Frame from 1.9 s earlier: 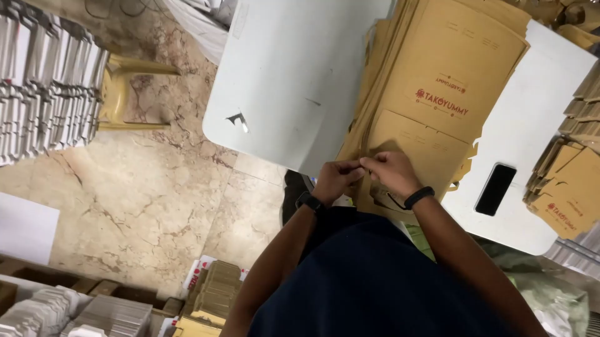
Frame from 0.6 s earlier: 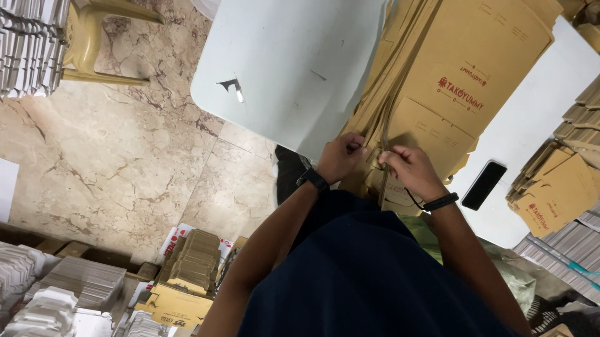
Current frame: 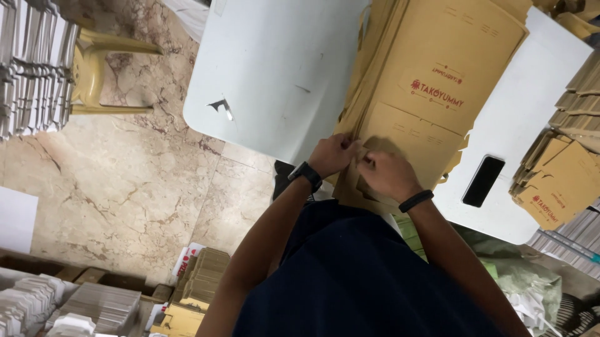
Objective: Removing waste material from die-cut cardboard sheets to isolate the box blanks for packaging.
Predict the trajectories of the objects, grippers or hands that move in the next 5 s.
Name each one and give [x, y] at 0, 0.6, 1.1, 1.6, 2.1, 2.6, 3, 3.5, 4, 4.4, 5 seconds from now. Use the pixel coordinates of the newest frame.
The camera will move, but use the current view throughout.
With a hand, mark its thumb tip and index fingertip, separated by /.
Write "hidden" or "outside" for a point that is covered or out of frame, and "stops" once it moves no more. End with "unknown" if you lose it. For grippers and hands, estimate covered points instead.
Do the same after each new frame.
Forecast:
bunch of brown die-cut cardboard sheets: [433, 95] [436, 95] [437, 99] [441, 99] [448, 98] [437, 97] [438, 100] [428, 100] [432, 95] [426, 94] [436, 90]
bunch of small brown box blanks: [408, 157] [409, 163] [412, 165] [421, 160] [423, 163] [418, 158] [412, 163] [409, 158] [414, 156] [408, 151] [411, 149]
left hand: [361, 142]/[351, 147] [371, 147]/[355, 151] [362, 146]/[351, 148] [366, 155]/[358, 160] [375, 141]/[352, 152] [365, 155]/[356, 158] [369, 151]/[342, 152] [360, 156]/[344, 162] [385, 143]/[360, 149] [373, 130]/[362, 145] [371, 136]/[360, 136]
right hand: [360, 161]/[374, 177] [367, 137]/[372, 157] [364, 167]/[370, 177] [371, 165]/[373, 176] [365, 163]/[386, 172] [365, 167]/[367, 164] [361, 170]/[367, 174] [374, 160]/[381, 179] [382, 155]/[379, 167] [371, 161]/[373, 166] [363, 159]/[367, 173]

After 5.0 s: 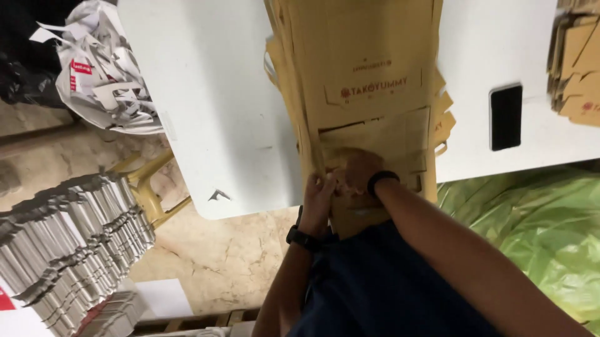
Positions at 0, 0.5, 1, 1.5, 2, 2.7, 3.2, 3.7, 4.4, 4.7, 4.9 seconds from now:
bunch of brown die-cut cardboard sheets: [371, 94] [369, 108] [368, 108] [389, 121] [367, 107] [378, 108] [367, 107] [365, 110] [362, 108] [354, 110] [356, 111]
bunch of small brown box blanks: [377, 161] [377, 173] [373, 171] [389, 188] [378, 174] [365, 172] stops
left hand: [329, 174]/[326, 172] [349, 198]/[317, 180] [343, 208]/[320, 186] [367, 215]/[331, 176] [404, 175]/[389, 139] [432, 184]/[398, 133] [421, 181]/[390, 136] [411, 206]/[408, 156] [417, 202]/[404, 145] [411, 196]/[397, 144] [391, 182]/[394, 144]
right hand: [342, 189]/[351, 201] [392, 179]/[400, 185] [414, 202]/[425, 191] [445, 195]/[429, 200] [411, 198]/[417, 196] [433, 194]/[445, 214] [417, 192]/[430, 209] [413, 202]/[415, 201] [399, 185]/[394, 197] [395, 190]/[394, 201] [398, 189]/[399, 201]

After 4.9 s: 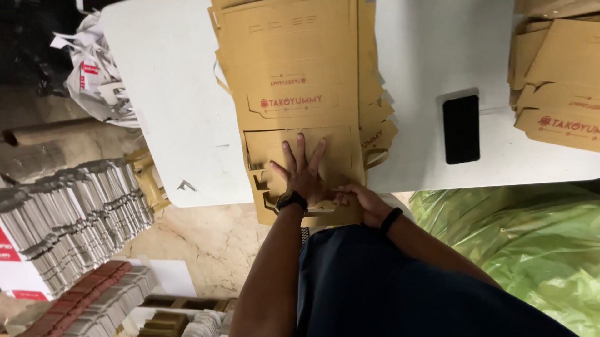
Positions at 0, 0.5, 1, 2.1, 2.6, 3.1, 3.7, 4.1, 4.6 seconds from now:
bunch of brown die-cut cardboard sheets: [292, 107] [296, 106] [295, 105] [293, 104] [294, 108] [293, 105] [291, 102] [291, 101] [281, 95]
left hand: [317, 178]/[321, 141] [337, 194]/[322, 140] [317, 165]/[328, 140] [344, 184]/[312, 133] [334, 172]/[313, 132] [335, 174]/[314, 129] [329, 175]/[315, 130] [336, 174]/[314, 129] [337, 181]/[313, 129]
right hand: [340, 187]/[340, 198] [341, 185]/[341, 199] [340, 188]/[342, 195] [336, 170]/[351, 185] [333, 170]/[353, 186] [323, 167]/[348, 190] [348, 158]/[336, 175] [346, 147]/[339, 168] [351, 153]/[339, 156]

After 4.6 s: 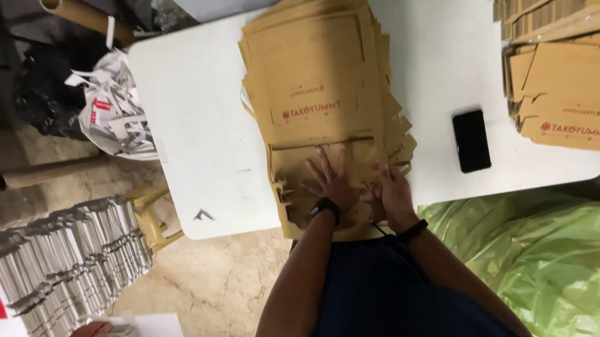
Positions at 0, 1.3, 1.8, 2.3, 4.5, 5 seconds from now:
bunch of brown die-cut cardboard sheets: [313, 114] [324, 122] [335, 129] [338, 135] hidden outside
bunch of small brown box blanks: [322, 183] [331, 177] [332, 181] [354, 217] hidden [586, 105]
left hand: [370, 192]/[345, 144] [345, 221]/[336, 213] [348, 227]/[344, 215] [337, 192]/[333, 186] unknown
right hand: [384, 162]/[370, 168] [400, 208]/[395, 203] [353, 221]/[362, 217] [381, 229]/[387, 219] unknown

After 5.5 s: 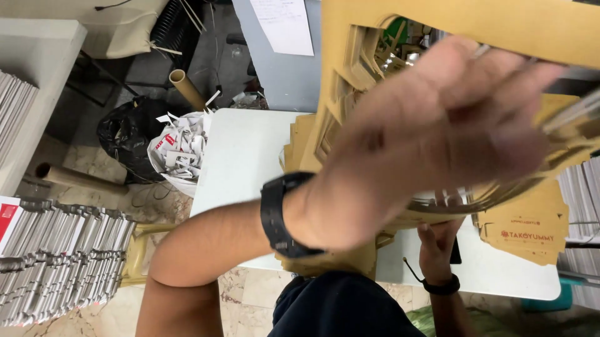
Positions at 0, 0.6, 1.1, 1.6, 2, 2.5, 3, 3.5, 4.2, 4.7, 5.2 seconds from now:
bunch of brown die-cut cardboard sheets: [441, 122] [454, 140] [324, 175] [305, 219] [320, 218] [334, 206] [344, 217] [334, 214] [332, 205] [330, 200] [329, 196]
left hand: [530, 103]/[544, 75] [323, 167]/[394, 109] [162, 190]/[199, 159] [319, 254]/[299, 217] [317, 237]/[306, 228] [323, 230]/[310, 212] [324, 240]/[314, 234] [322, 238]/[308, 227] [313, 223]/[299, 215] [316, 223]/[296, 205] [323, 221]/[303, 204]
right hand: [420, 223]/[446, 195] [403, 217]/[403, 208] [405, 210]/[412, 206] [356, 223]/[364, 216] [351, 224]/[361, 220] [355, 212]/[362, 192] [417, 206]/[424, 174] [392, 226]/[404, 208] [389, 232]/[416, 222] [382, 232]/[397, 215] [375, 230]/[402, 210]

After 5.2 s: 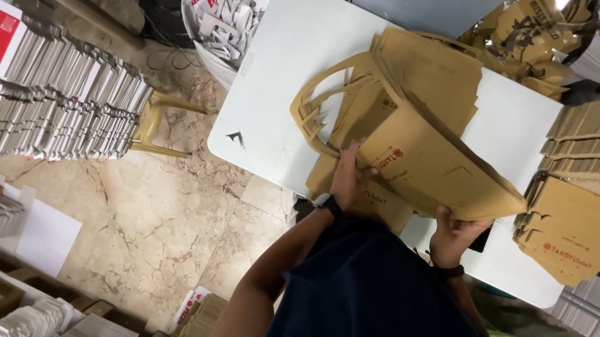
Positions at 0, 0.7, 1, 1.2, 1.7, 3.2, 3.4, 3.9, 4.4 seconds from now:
bunch of brown die-cut cardboard sheets: [401, 145] [379, 164] [382, 166] [384, 162] [386, 168] [491, 134] [490, 137] [388, 158] [398, 154]
left hand: [380, 169]/[362, 141] [363, 185]/[346, 165] [362, 183]/[348, 161] [362, 183]/[349, 163] [366, 182]/[351, 162] [481, 129]/[515, 83] [479, 143]/[514, 99] [341, 166]/[340, 155] [341, 171]/[328, 175]
right hand: [441, 203]/[488, 196] [445, 221]/[468, 204] [478, 237]/[493, 221] [491, 235]/[520, 216] [473, 233]/[481, 221] [496, 229]/[483, 228] [487, 233]/[476, 236] [410, 222]/[402, 219] [428, 217]/[414, 216]

